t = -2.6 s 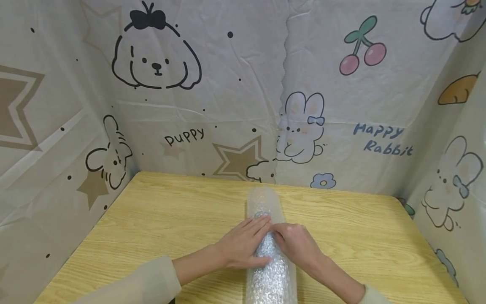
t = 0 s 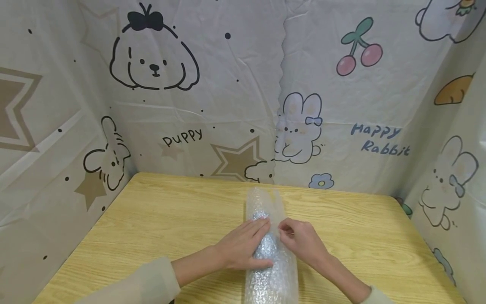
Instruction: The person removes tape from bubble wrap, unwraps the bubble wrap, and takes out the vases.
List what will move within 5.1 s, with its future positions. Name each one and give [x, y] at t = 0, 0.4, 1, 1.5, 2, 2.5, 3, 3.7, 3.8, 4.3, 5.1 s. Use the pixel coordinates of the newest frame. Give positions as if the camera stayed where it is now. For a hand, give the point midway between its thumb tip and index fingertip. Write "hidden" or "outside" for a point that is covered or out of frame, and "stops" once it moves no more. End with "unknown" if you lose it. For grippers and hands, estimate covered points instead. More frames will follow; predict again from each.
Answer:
clear bubble wrap sheet: [270, 247] [274, 248] [279, 250] [284, 251] [284, 251] [282, 251] [282, 251] [277, 252] [276, 251] [272, 250] [273, 249]
light blue ceramic vase: [263, 245] [263, 245] [263, 245] [263, 245] [263, 245] [263, 245] [261, 245] [254, 246] [253, 246] [243, 247] [248, 247]
right hand: [274, 228] [285, 230] [300, 233] [308, 241] [301, 235] [271, 239] [263, 242] [250, 244] [247, 244] [230, 246] [265, 233]

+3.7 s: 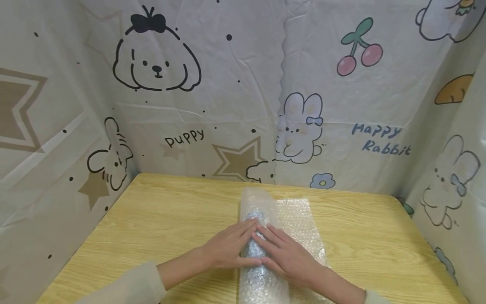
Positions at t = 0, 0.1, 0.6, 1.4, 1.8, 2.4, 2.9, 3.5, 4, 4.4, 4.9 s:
clear bubble wrap sheet: [279, 251] [278, 250] [273, 249] [274, 248] [274, 248] [274, 249] [273, 249] [272, 249] [271, 249] [269, 250] [263, 250]
light blue ceramic vase: [256, 245] [254, 245] [245, 246] [250, 246] stops
right hand: [252, 243] [249, 243] [232, 245] [266, 232] [275, 250] [275, 259] unknown

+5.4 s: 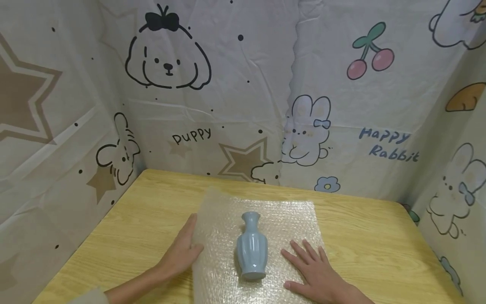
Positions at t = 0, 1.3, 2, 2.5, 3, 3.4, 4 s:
light blue ceramic vase: [252, 247] [252, 247] [253, 247] [253, 248] [255, 253] [255, 256] [250, 239]
left hand: [196, 224] [228, 227] [245, 231] [250, 236] [253, 243] [253, 250] [248, 231]

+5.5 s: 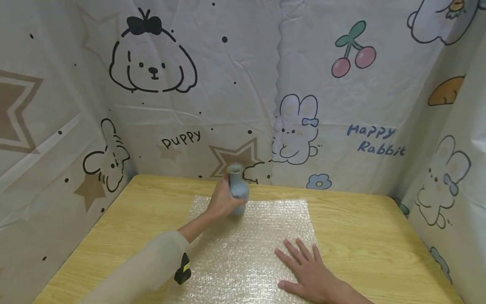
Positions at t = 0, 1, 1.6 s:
light blue ceramic vase: [238, 191] [246, 179] [247, 178]
left hand: [235, 185] [241, 177] [242, 175]

